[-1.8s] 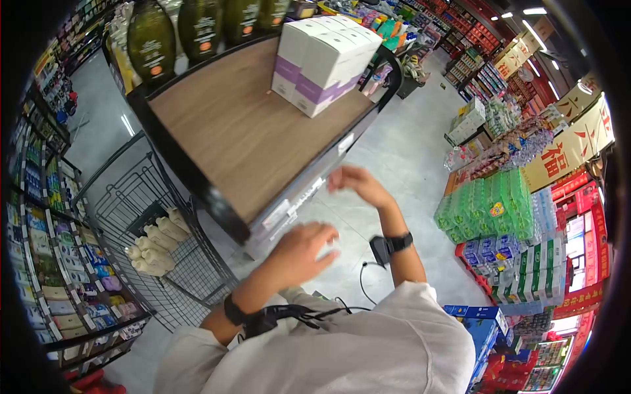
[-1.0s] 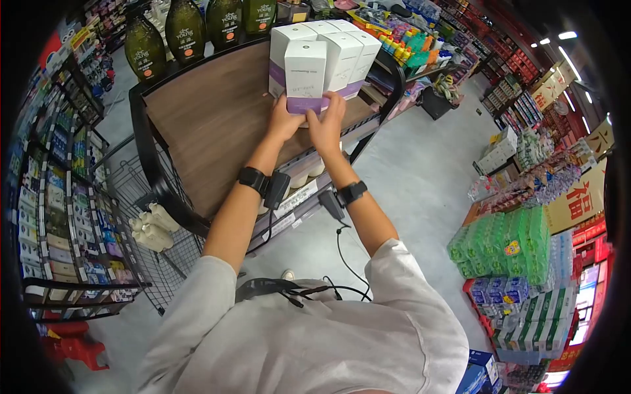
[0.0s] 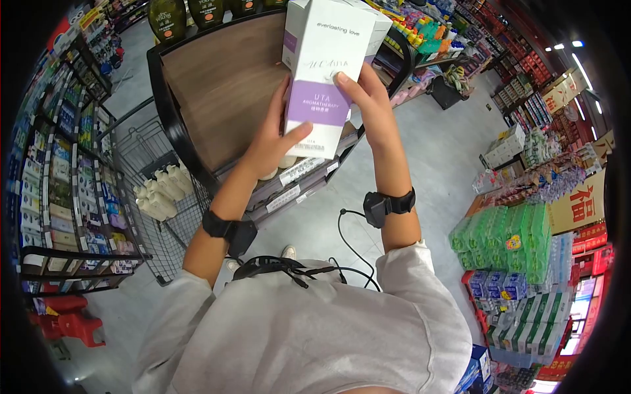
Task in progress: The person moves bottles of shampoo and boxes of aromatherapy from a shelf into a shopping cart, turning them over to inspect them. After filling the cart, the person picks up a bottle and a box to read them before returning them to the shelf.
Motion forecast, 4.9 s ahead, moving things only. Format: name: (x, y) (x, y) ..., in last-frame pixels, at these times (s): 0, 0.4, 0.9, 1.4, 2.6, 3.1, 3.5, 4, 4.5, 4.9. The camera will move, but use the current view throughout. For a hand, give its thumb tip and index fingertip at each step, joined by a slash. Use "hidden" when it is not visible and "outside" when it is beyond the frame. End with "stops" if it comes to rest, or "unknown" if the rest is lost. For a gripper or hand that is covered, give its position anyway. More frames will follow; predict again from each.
white and purple aromatherapy box: (326, 79) (194, 119) (100, 176) (157, 199) (171, 198) stops
white and purple aromatherapy box: (294, 34) (294, 34) (294, 34) (294, 34) (294, 34) (294, 34) (294, 34) (314, 32) (293, 44) (221, 85)
left hand: (313, 125)/(287, 78) (161, 149)/(206, 133) (78, 218)/(92, 188) (156, 213)/(151, 202) (187, 224)/(190, 226) (290, 216)/(293, 212) (319, 69)/(309, 53) (320, 44)/(293, 20) (299, 54)/(268, 37) (202, 126)/(167, 89)
right hand: (339, 76)/(345, 58) (243, 130)/(231, 46) (74, 188)/(73, 137) (151, 210)/(152, 188) (186, 220)/(189, 225) (304, 173)/(299, 173) (332, 49)/(336, 37) (331, 35)/(328, 21) (362, 64)/(356, 57) (155, 285)/(140, 269)

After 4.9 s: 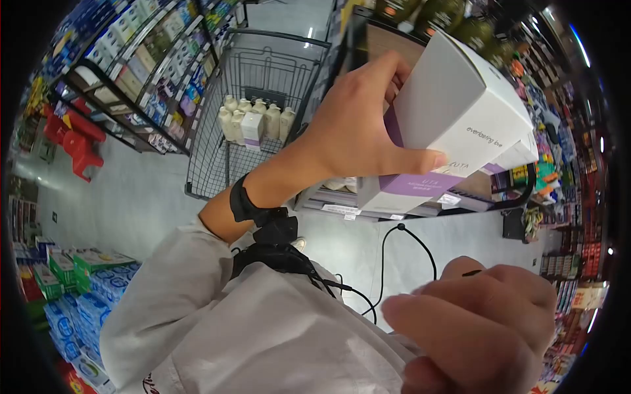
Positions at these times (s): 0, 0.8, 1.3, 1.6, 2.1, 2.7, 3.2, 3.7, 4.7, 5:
white and purple aromatherapy box: (444, 128) (192, 84) (192, 89) (220, 96) (266, 129) (269, 128) (269, 134) stops
left hand: (426, 161)/(411, 85) (154, 60)/(172, 62) (182, 87)/(199, 93) (205, 87)/(222, 91) (258, 135)/(259, 122) (265, 139)/(260, 125) (253, 137)/(256, 138) (337, 245)/(339, 241) (482, 161)/(480, 127) (476, 158)/(479, 131)
right hand: (384, 338)/(386, 319) (192, 91)/(203, 80) (182, 109)/(192, 80) (215, 104)/(230, 89) (256, 140)/(267, 126) (265, 142)/(274, 133) (263, 153)/(262, 153) (378, 227)/(370, 225) (483, 164)/(491, 167) (479, 165)/(490, 166)

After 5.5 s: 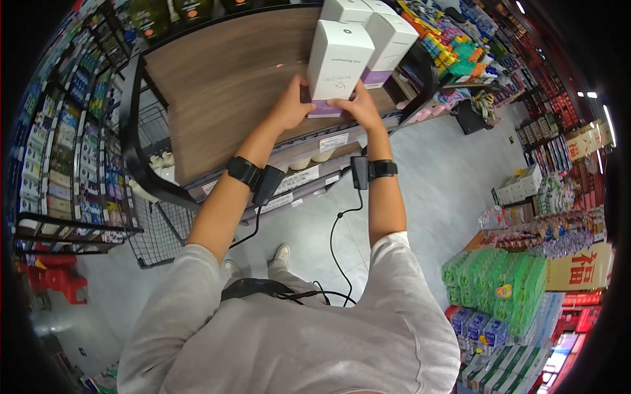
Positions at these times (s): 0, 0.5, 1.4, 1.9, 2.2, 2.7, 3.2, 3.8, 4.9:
white and purple aromatherapy box: (336, 69) (282, 86) (53, 220) (104, 190) (113, 177) (157, 202) (168, 198) stops
left hand: (314, 105)/(304, 84) (238, 184)/(201, 108) (75, 274)/(70, 239) (92, 211)/(102, 204) (100, 197)/(110, 190) (161, 218)/(158, 204) (167, 209)/(165, 200) (153, 205)/(152, 211) (336, 141)/(336, 133)
right hand: (330, 103)/(341, 80) (300, 138)/(303, 99) (59, 255)/(62, 219) (100, 190)/(109, 181) (111, 178)/(117, 169) (151, 212)/(157, 190) (164, 204)/(170, 194) (149, 221)/(153, 231) (361, 200)/(358, 203)

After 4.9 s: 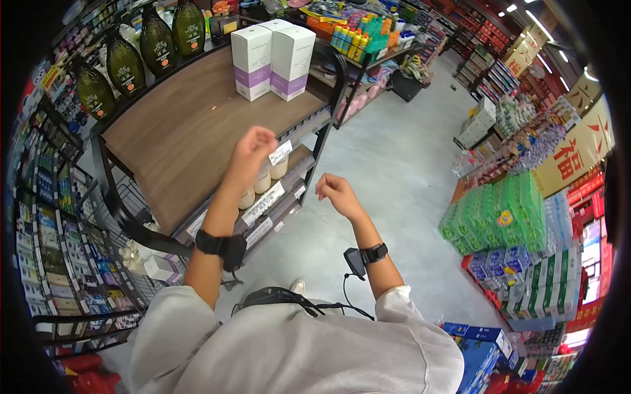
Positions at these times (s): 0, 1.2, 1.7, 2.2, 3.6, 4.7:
white and purple aromatherapy box: (251, 63) (252, 63) (180, 213) (171, 351) (168, 261) (171, 257)
left hand: (275, 147)/(274, 140) (261, 73)/(235, 55) (162, 224)/(124, 217) (185, 386)/(183, 367) (166, 280)/(161, 278) (148, 262)/(153, 269)
right hand: (320, 188)/(319, 192) (281, 61)/(274, 42) (210, 195)/(179, 187) (179, 367)/(160, 347) (171, 272)/(167, 249) (164, 253)/(171, 253)

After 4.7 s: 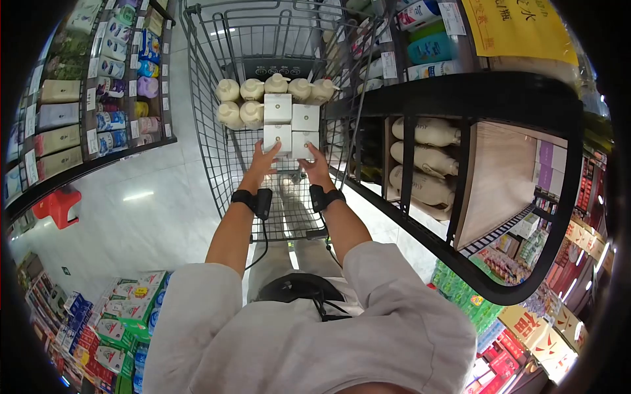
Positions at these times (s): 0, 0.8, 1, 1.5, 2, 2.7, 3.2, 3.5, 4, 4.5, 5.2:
white and purple aromatherapy box: (306, 145) (304, 133) (306, 131) (305, 136) (305, 136) (305, 136) (305, 136) (305, 136) (305, 136) hidden hidden
left hand: (281, 142)/(264, 141) (269, 134)/(270, 141) (268, 136)/(270, 142) (268, 133)/(276, 141) (267, 153)/(258, 162) (278, 142)/(274, 139) (276, 135)/(275, 139) (274, 141)/(274, 150) (389, 250)/(383, 253) (514, 323)/(517, 320) (541, 305)/(543, 308)
right hand: (311, 144)/(308, 141) (307, 134)/(310, 135) (311, 134)/(313, 135) (310, 146)/(323, 138) (355, 226)/(348, 222) (348, 260)/(345, 260) (349, 260)/(346, 261) (359, 260)/(356, 260) (402, 275)/(398, 275) (511, 318)/(517, 321) (535, 306)/(539, 310)

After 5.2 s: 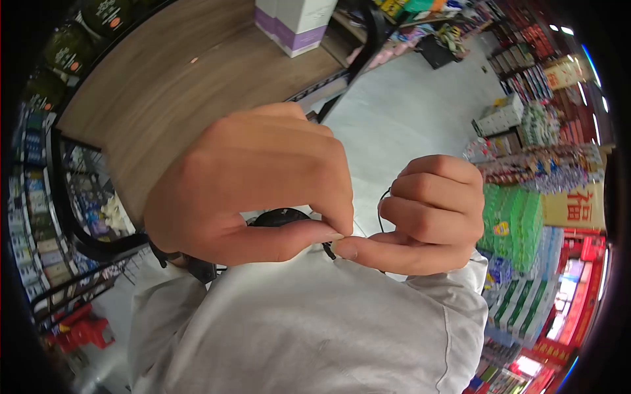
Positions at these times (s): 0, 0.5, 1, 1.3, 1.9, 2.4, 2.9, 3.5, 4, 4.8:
left hand: (314, 224)/(335, 225) (432, 137)/(436, 136) (451, 117)/(456, 104) (441, 105)/(452, 98) (446, 129)/(442, 118) (427, 143)/(426, 128) (443, 133)/(436, 113) (439, 130)/(433, 117) (435, 129)/(430, 105) (431, 127)/(425, 113)
right hand: (343, 236)/(344, 242) (430, 143)/(442, 144) (458, 116)/(455, 114) (451, 109)/(450, 106) (440, 126)/(444, 129) (439, 134)/(433, 132) (434, 128)/(440, 126) (439, 131)/(437, 119) (432, 125)/(428, 114) (431, 127)/(426, 120)

